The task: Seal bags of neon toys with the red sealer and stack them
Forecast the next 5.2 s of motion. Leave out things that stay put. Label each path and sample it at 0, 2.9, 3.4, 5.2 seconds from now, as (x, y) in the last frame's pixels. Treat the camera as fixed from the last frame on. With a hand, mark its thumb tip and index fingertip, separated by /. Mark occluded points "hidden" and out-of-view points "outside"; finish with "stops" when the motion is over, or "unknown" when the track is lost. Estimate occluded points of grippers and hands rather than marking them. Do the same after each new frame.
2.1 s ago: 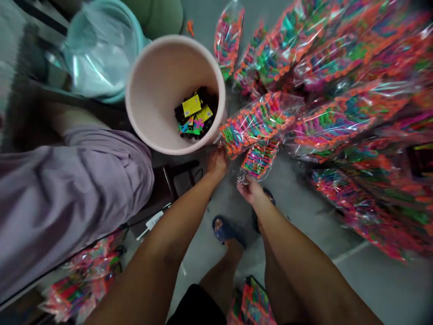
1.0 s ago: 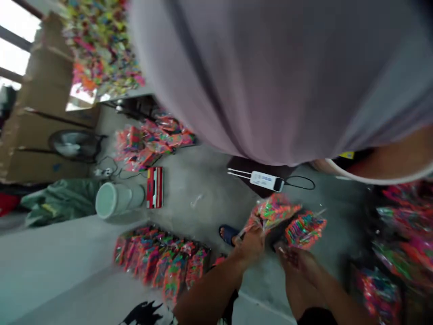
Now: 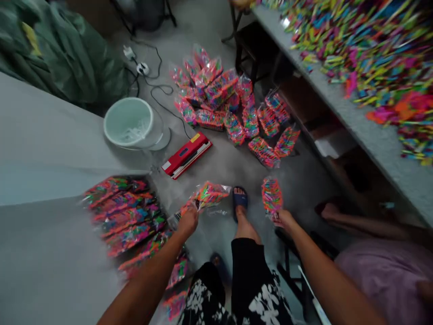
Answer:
clear bag of neon toys: (211, 194) (202, 178) (202, 178) (202, 172)
clear bag of neon toys: (272, 197) (205, 180) stops
left hand: (198, 211)/(200, 210) (195, 187)/(195, 187) (191, 177)/(189, 180) (182, 172)/(182, 171)
right hand: (274, 211)/(273, 213) (211, 171)/(214, 169) (198, 165)/(204, 162) (201, 153)/(201, 152)

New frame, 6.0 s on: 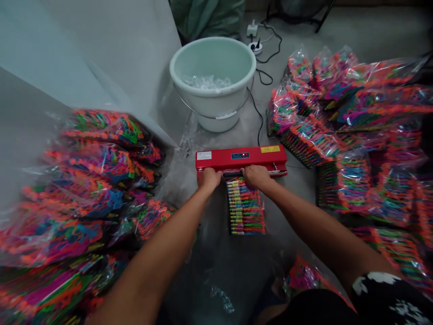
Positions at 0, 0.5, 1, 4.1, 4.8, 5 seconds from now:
clear bag of neon toys: (246, 206) (246, 205) (246, 205) hidden hidden (420, 166)
clear bag of neon toys: (152, 218) (152, 218) (152, 218) (170, 237) (207, 261) (228, 252)
left hand: (220, 174)/(218, 175) (220, 163)/(216, 166) (226, 163)/(221, 164) (149, 213)/(142, 219) (207, 256)/(201, 233) (200, 275)/(205, 230)
right hand: (242, 169)/(247, 173) (241, 169)/(245, 172) (242, 169)/(246, 172) (238, 215)/(238, 210) (210, 235)/(202, 230) (230, 226)/(223, 229)

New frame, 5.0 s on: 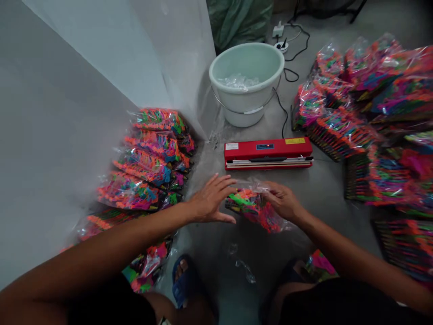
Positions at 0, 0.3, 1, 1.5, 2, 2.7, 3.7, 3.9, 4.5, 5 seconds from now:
clear bag of neon toys: (257, 208) (262, 207) (271, 191) (293, 199) (305, 211) (271, 198) (248, 206) (244, 208) (246, 218) (261, 235)
green plastic toy: (238, 199) (238, 199) (270, 190) (309, 202) (341, 232) (308, 202) (283, 209) (276, 208) (274, 210) (288, 218)
left hand: (235, 222)/(238, 193) (233, 219)/(240, 196) (254, 193)/(258, 192) (285, 211)/(294, 205) (313, 243)/(321, 232) (283, 253)/(301, 247) (243, 201)/(246, 189) (240, 204)/(241, 196) (240, 226)/(238, 203) (252, 252)/(260, 222)
right hand: (259, 190)/(252, 195) (273, 189)/(263, 194) (279, 163)/(270, 174) (317, 173)/(313, 174) (327, 250)/(324, 258) (301, 212)/(296, 211) (278, 213)/(274, 214) (272, 212)/(268, 213) (269, 211)/(264, 211) (283, 222)/(278, 223)

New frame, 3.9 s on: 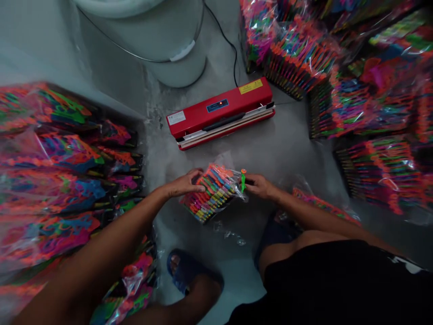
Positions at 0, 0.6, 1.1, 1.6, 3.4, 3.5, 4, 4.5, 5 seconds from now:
clear bag of neon toys: (212, 191) (216, 202) (236, 213) (241, 215) (209, 192) (211, 190) (211, 190) (209, 200) (209, 206)
orange plastic toy: hidden hidden hidden hidden (239, 193) (249, 198) hidden hidden hidden
green plastic toy: (243, 181) (241, 185) (259, 186) (255, 192) (234, 174) (238, 178) (234, 187) (237, 193) (235, 196)
left hand: (205, 190)/(207, 179) (212, 213)/(204, 190) (231, 233)/(230, 202) (236, 237)/(238, 209) (199, 200)/(209, 186) (197, 198)/(209, 185) (198, 201)/(211, 182) (199, 213)/(212, 191) (202, 219)/(213, 199)
right hand: (241, 185)/(238, 187) (238, 185)/(234, 186) (255, 190)/(251, 192) (247, 190)/(246, 192) (224, 187)/(228, 188) (232, 196)/(234, 194) (228, 192)/(225, 193) (231, 196)/(227, 195) (229, 195)/(222, 192)

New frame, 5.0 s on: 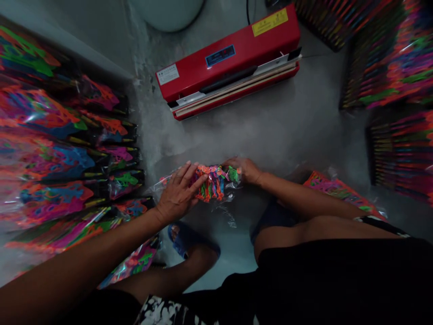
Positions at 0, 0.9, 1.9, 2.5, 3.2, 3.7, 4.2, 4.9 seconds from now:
clear bag of neon toys: (204, 183) (205, 185) (201, 186) (200, 178) (200, 175) (197, 174) (195, 173) (192, 174)
green plastic toy: (233, 174) hidden (240, 182) (237, 178) (233, 173) (229, 175) (227, 172) (227, 167)
left hand: (197, 196)/(209, 176) (204, 200)/(214, 178) (223, 210)/(222, 197) (218, 196)/(225, 178) (219, 192)/(226, 172) (223, 190)/(229, 164) (224, 188)/(226, 168) (231, 176)/(233, 175)

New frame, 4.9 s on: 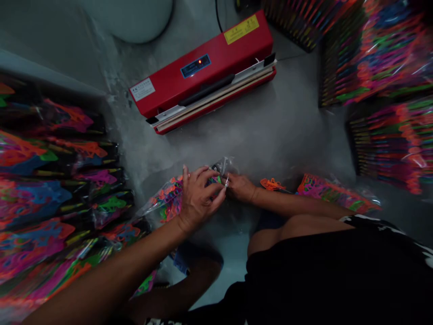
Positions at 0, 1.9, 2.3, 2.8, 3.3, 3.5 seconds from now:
clear bag of neon toys: (183, 192) (184, 185) (189, 189) (191, 187) (193, 179) (188, 176)
orange plastic toy: (272, 185) (272, 185) (265, 188) (260, 188) (247, 150) (248, 145)
green plastic toy: (218, 180) hidden (222, 192) (222, 192) (222, 192) hidden
left hand: (223, 190)/(225, 189) (247, 215)/(251, 215) (217, 195)/(223, 175) (208, 183)/(211, 170) (210, 182)/(217, 158) (234, 195)/(243, 174)
right hand: (223, 188)/(219, 183) (219, 188)/(222, 190) (261, 184)/(266, 184) (264, 195)/(255, 188) (243, 168)/(250, 161) (246, 164)/(252, 163)

